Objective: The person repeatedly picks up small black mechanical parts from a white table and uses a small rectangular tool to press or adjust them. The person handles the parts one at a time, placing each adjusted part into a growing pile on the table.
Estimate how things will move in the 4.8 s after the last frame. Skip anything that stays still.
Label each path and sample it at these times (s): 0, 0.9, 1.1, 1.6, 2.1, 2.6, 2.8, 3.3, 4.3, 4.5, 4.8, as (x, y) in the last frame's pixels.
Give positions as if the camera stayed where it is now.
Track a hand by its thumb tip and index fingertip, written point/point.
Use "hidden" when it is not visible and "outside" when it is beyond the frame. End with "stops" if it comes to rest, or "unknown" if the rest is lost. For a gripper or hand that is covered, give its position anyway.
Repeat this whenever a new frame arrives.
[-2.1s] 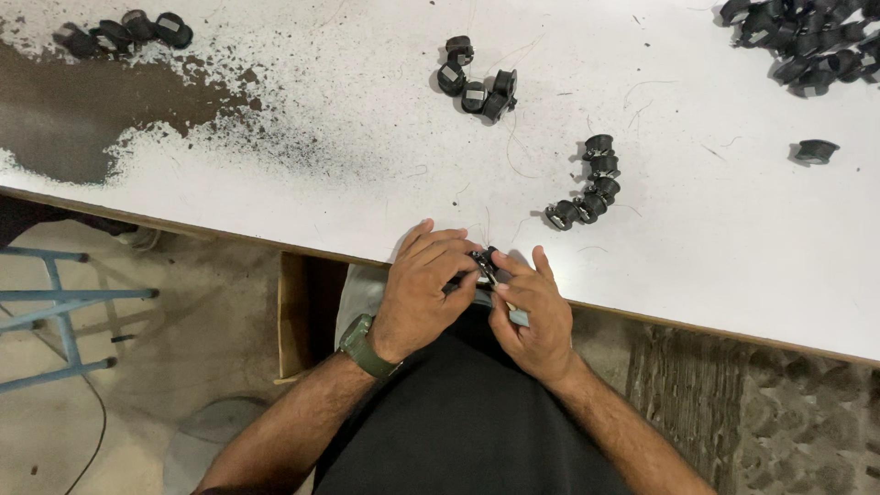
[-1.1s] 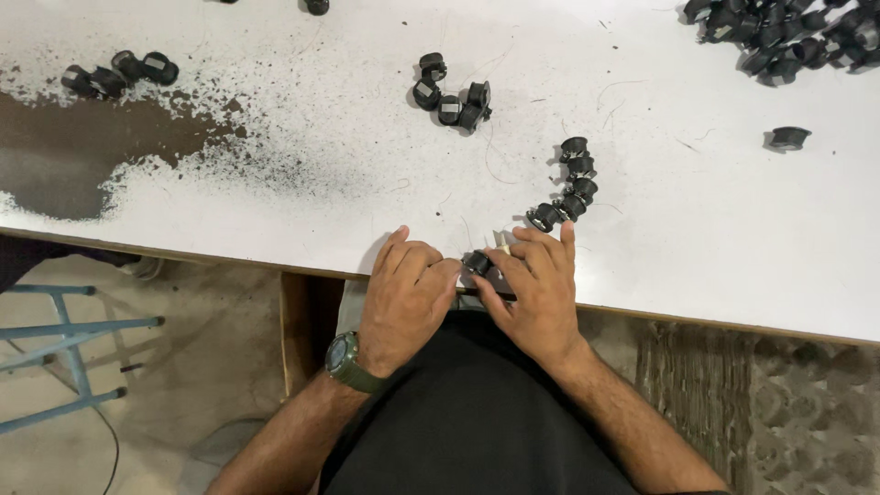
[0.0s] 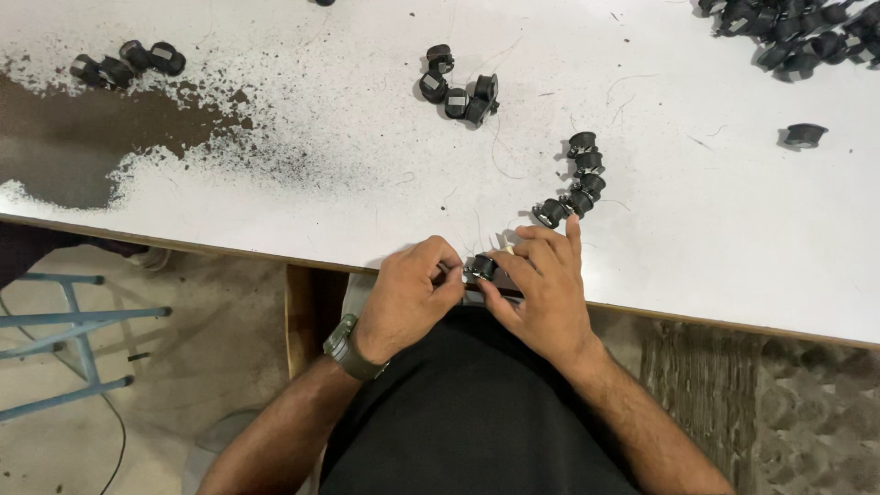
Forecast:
small rectangular blade tool: (507, 247) (500, 293) (501, 294) (506, 248) (610, 139) (498, 292) (591, 227) (507, 230) (508, 285) stops
small black round part: (480, 268) (490, 270) (491, 271) (524, 215) hidden hidden hidden hidden hidden hidden hidden
small black round part: (476, 109) (476, 109) (476, 109) (476, 109) (490, 109) (435, 224) (479, 250) stops
left hand: (459, 273)/(455, 272) (472, 281)/(466, 280) (474, 283)/(467, 282) (458, 213)/(449, 197) (496, 119)/(486, 100) (439, 242)/(447, 208) (480, 267)/(491, 236) (478, 276)/(496, 255) (471, 270)/(468, 258) (472, 272)/(473, 261) (469, 276)/(471, 270)
right hand: (485, 285)/(491, 257) (497, 297)/(495, 287) (498, 297)/(494, 287) (524, 255)/(520, 243) (607, 145)/(617, 131) (480, 293)/(486, 282) (586, 245)/(586, 238) (488, 279)/(494, 243) (499, 286)/(504, 274) stops

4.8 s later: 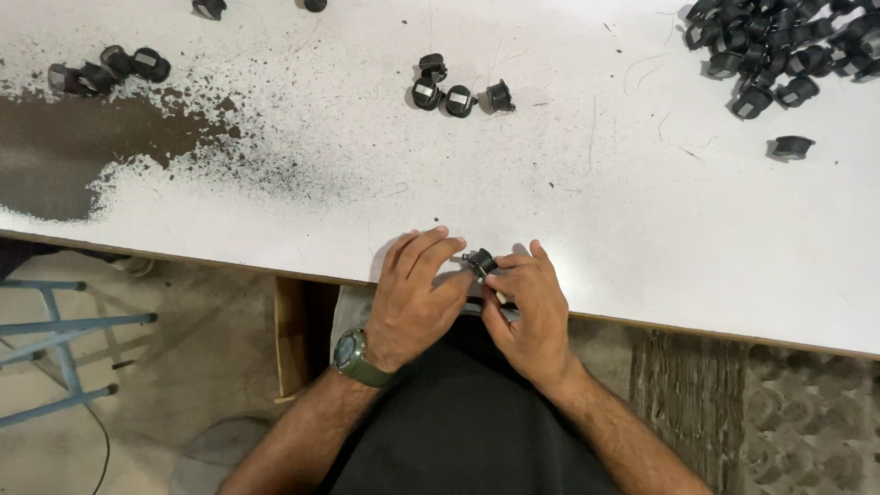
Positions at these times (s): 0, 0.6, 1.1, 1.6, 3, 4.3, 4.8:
small rectangular blade tool: (500, 296) (499, 296) (489, 287) (510, 235) (493, 306) (575, 239) (504, 252)
small black round part: (480, 263) (479, 263) (477, 264) (477, 261) (480, 276) (642, 183) (642, 183)
small black round part: (499, 96) (499, 96) (499, 96) (499, 96) (499, 96) (516, 154) (494, 287)
left hand: (463, 285)/(464, 279) (462, 279)/(462, 276) (464, 280)/(468, 273) (457, 272)/(457, 241) (461, 281)/(453, 279) (506, 165)/(503, 153) (478, 298)/(485, 277)
right hand: (487, 291)/(492, 282) (489, 292)/(493, 285) (488, 290)/(485, 285) (485, 286)/(499, 254) (483, 301)/(490, 291) (577, 261)/(564, 250) (491, 300)/(496, 267)

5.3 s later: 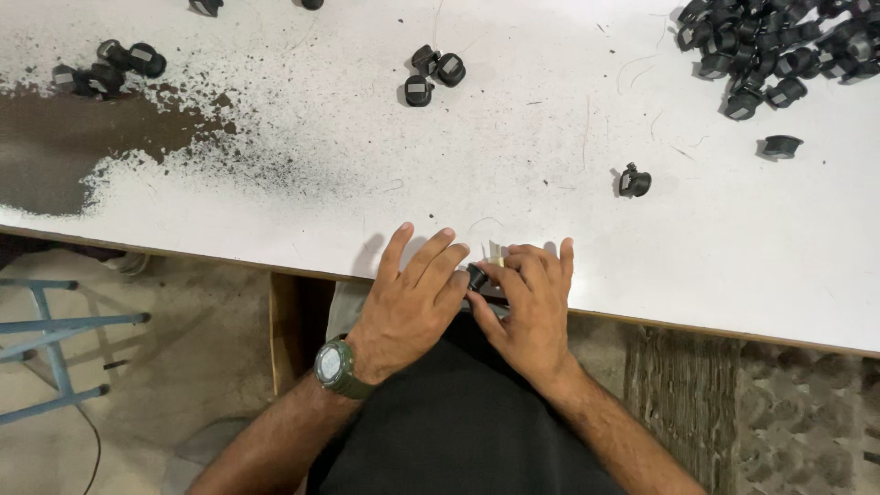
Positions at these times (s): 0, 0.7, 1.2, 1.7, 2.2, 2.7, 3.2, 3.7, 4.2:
small rectangular blade tool: (495, 254) (480, 301) (487, 296) (487, 294) (487, 294) (483, 295) (474, 295) (486, 260) (498, 227)
small black round part: (478, 276) (458, 270) (462, 266) stops
left hand: (461, 292)/(460, 277) (448, 287)/(443, 275) (453, 289)/(444, 274) (449, 283)/(442, 267) (453, 282)/(452, 273) (454, 278)/(453, 274) (452, 280)/(451, 276) (448, 283)/(450, 276) (463, 259)/(459, 254)
right hand: (472, 296)/(484, 267) (474, 304)/(477, 292) (477, 295)/(477, 282) (474, 292)/(476, 278) (476, 290)/(478, 276) (472, 293)/(473, 279) (472, 299)/(473, 296) (476, 290)/(468, 283) (463, 280)/(483, 247)

